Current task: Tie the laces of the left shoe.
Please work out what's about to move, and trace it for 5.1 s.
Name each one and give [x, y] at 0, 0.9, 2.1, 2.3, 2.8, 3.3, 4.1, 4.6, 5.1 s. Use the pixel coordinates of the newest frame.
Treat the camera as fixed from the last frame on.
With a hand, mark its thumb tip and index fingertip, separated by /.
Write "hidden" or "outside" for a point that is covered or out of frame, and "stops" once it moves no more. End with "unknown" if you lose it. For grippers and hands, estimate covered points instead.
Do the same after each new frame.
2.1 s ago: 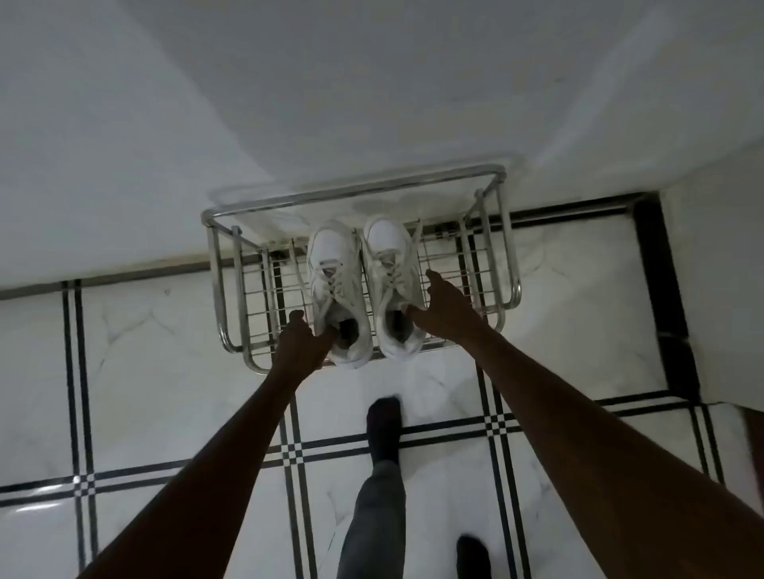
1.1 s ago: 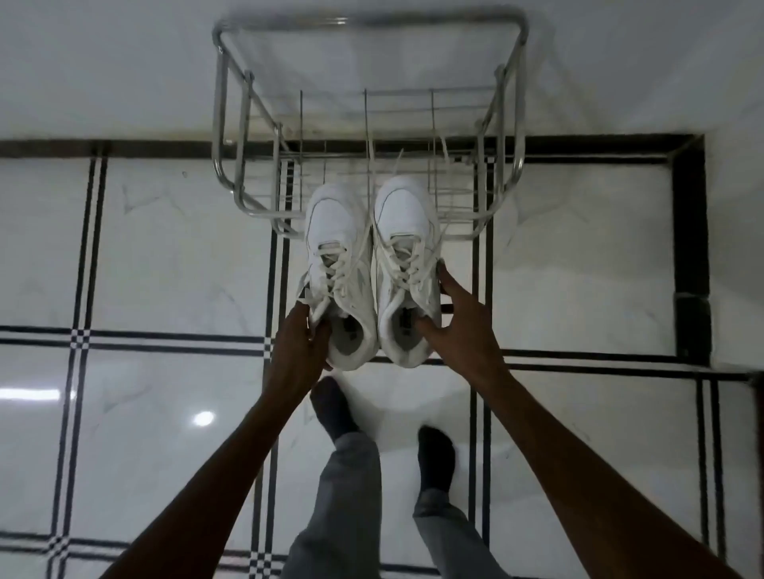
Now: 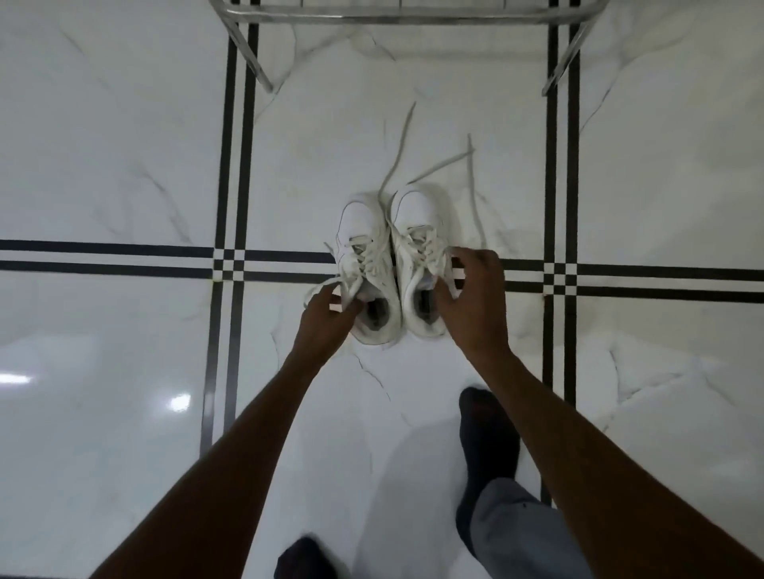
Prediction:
white lace-up sneaker: [368, 269] [358, 275] [355, 275] [351, 280] stops
white lace-up sneaker: [421, 261] [401, 337] stops
left hand: [364, 293]/[353, 281] [317, 230]/[298, 195] [334, 260]/[338, 252] [330, 263]/[335, 253] [313, 232]/[330, 236] [320, 231]/[346, 248] [283, 225]/[282, 237] [275, 223]/[285, 240] [253, 206]/[258, 221]
right hand: [437, 282]/[450, 254] [375, 242]/[373, 241] [366, 250]/[366, 247] [366, 256]/[367, 243] [347, 232]/[343, 235] [339, 254]/[351, 262] [369, 228]/[376, 234] [378, 231]/[384, 241] [392, 228]/[397, 239]

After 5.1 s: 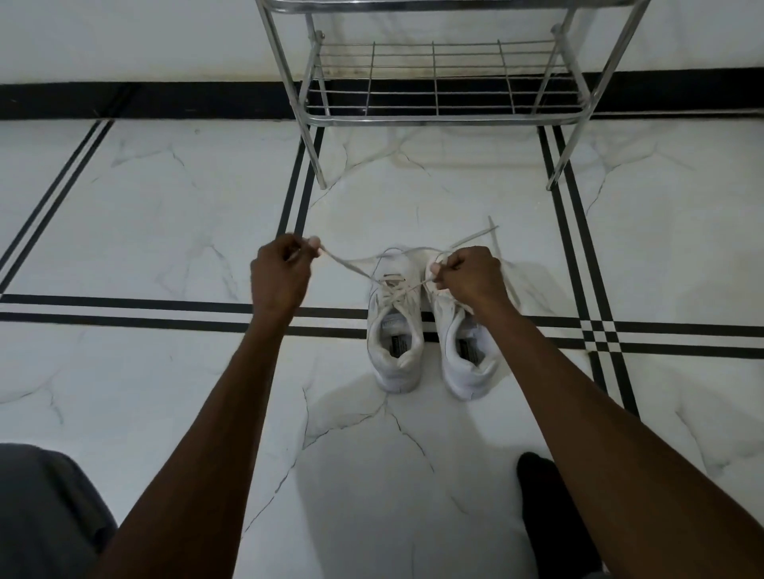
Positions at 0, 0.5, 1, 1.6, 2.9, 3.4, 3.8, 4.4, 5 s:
left hand: [317, 236]/[316, 256] [362, 300]/[372, 290] [362, 308]/[368, 309] [368, 315]/[374, 297] [354, 323]/[357, 320] [345, 312]/[352, 315] [343, 320]/[349, 321] [354, 257]/[362, 279] [366, 277]/[378, 262]
right hand: [434, 269]/[440, 277] [408, 300]/[409, 285] [402, 290]/[405, 299] [421, 305]/[412, 300] [433, 305]/[428, 312] [422, 309]/[418, 304] [411, 307]/[414, 310] [403, 246]/[395, 267] [393, 272]/[399, 264]

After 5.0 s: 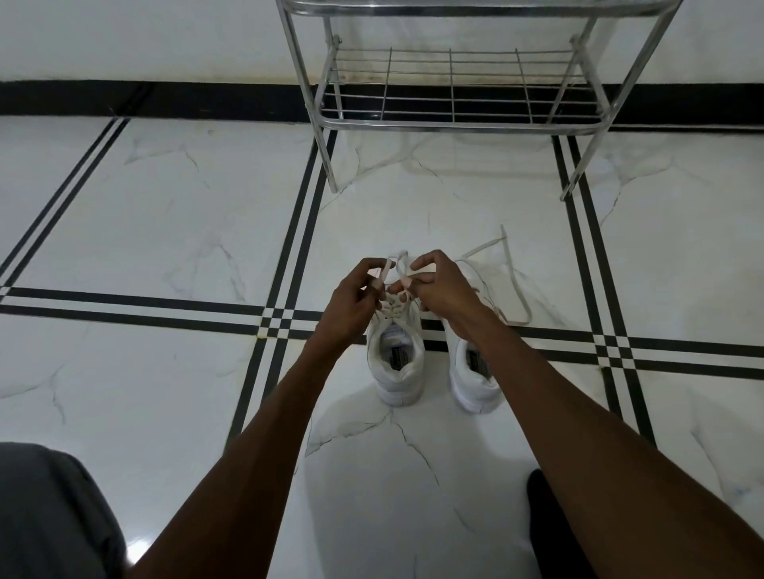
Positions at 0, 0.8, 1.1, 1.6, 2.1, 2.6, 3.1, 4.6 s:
left hand: [376, 282]/[389, 267] [378, 296]/[364, 267] [384, 286]/[376, 268] [369, 289]/[382, 288] [337, 324]/[342, 316] [333, 328]/[342, 323] [353, 327]/[357, 326] [349, 317]/[357, 323]
right hand: [404, 278]/[410, 271] [394, 294]/[392, 291] [403, 293]/[399, 292] [402, 289]/[413, 289] [449, 303]/[459, 300] [456, 303]/[456, 300] [399, 325]/[396, 321] [431, 317]/[429, 322]

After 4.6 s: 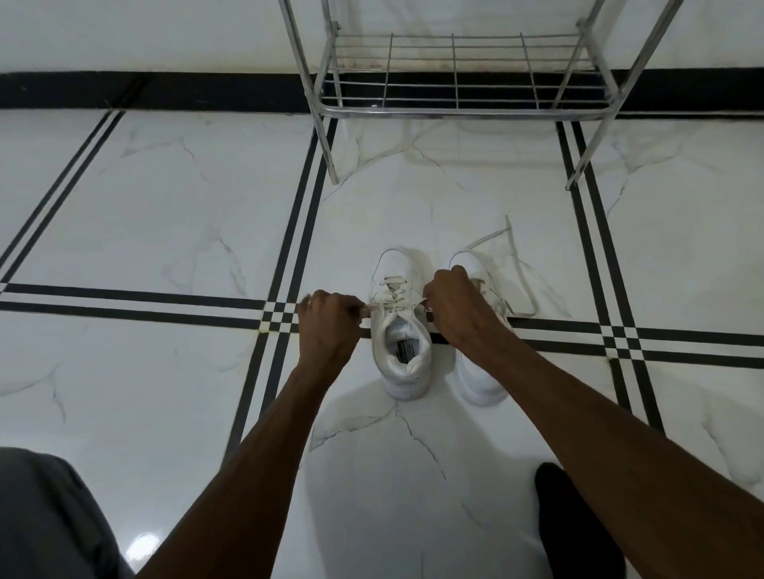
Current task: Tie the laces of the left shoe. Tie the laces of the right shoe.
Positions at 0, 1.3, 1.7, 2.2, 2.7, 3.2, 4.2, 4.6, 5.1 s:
white lace-up sneaker: [400, 322] [365, 310] stops
white lace-up sneaker: [481, 318] [525, 330] [522, 328] [529, 332] [526, 340] [546, 346] [520, 342] stops
left hand: [352, 310]/[361, 316] [467, 303]/[456, 334] [486, 303]/[464, 304] [474, 298]/[458, 307] [450, 299]/[449, 294] [471, 250]/[469, 261] [445, 281]/[440, 275] [383, 260]/[376, 275] [451, 302]/[455, 287]
right hand: [436, 309]/[434, 314] [511, 306]/[527, 332] [483, 303]/[485, 294] [489, 297]/[491, 297] [491, 304]/[496, 299] [479, 280]/[469, 282] [488, 281]/[494, 275] [506, 284]/[509, 298] [504, 301]/[507, 294]

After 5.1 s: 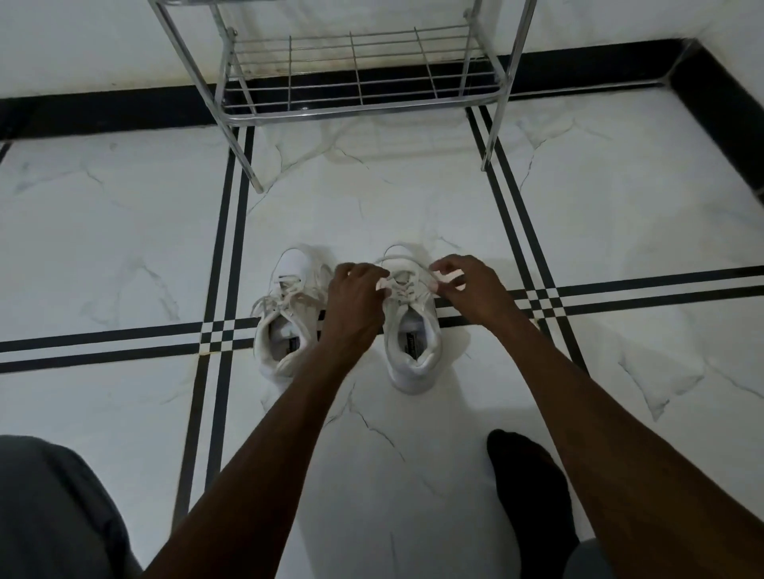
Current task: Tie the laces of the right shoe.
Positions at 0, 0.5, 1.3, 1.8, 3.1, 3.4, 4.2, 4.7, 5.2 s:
left hand: [384, 291]/[386, 277] [390, 309]/[389, 300] [382, 304]/[387, 304] [374, 322]/[376, 313] [373, 258]/[384, 279] [387, 261]/[399, 258] [393, 281]/[393, 250] [396, 279]/[390, 265] [401, 279]/[401, 262]
right hand: [432, 283]/[435, 275] [433, 294]/[432, 299] [427, 305]/[430, 302] [447, 310]/[438, 306] [447, 241]/[437, 259] [427, 265]/[412, 249] [401, 261]/[404, 267] [412, 286]/[411, 278] [409, 275]/[414, 269]

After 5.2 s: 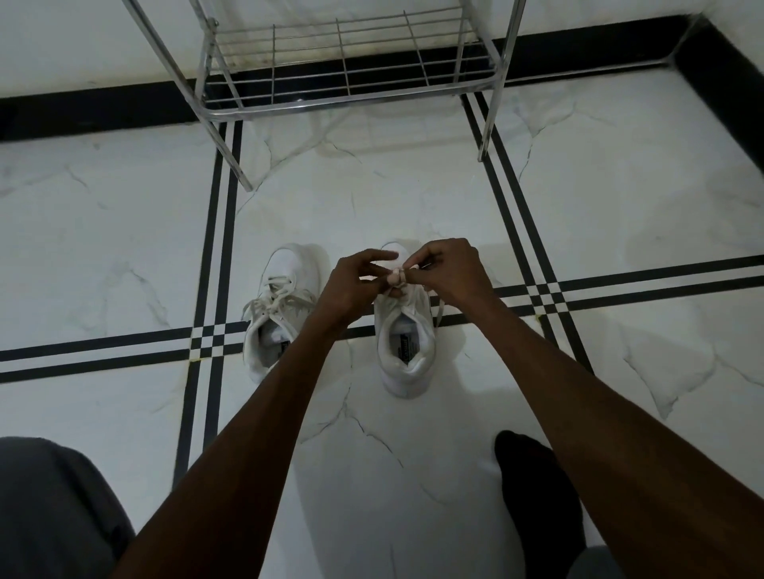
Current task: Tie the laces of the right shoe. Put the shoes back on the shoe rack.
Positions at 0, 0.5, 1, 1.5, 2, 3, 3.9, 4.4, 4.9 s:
white lace-up sneaker: [281, 313] [281, 313] [281, 313] [281, 313] [281, 313] [288, 322] [308, 309] [308, 244] outside
white lace-up sneaker: [405, 321] [406, 315] [407, 314] [407, 315] [407, 315] [392, 314] [365, 300] [381, 234] outside
left hand: [395, 278]/[394, 261] [350, 301]/[355, 300] [344, 309]/[348, 302] [341, 305]/[349, 301] [375, 311]/[380, 304] [289, 274]/[271, 265] [303, 327]/[296, 314] [293, 272]/[288, 251] outside
right hand: [402, 274]/[408, 267] [449, 296]/[459, 304] [459, 295]/[470, 307] [453, 295]/[466, 297] [434, 300]/[434, 306] [395, 336]/[404, 309] [373, 311]/[384, 300] [404, 262]/[404, 239] outside

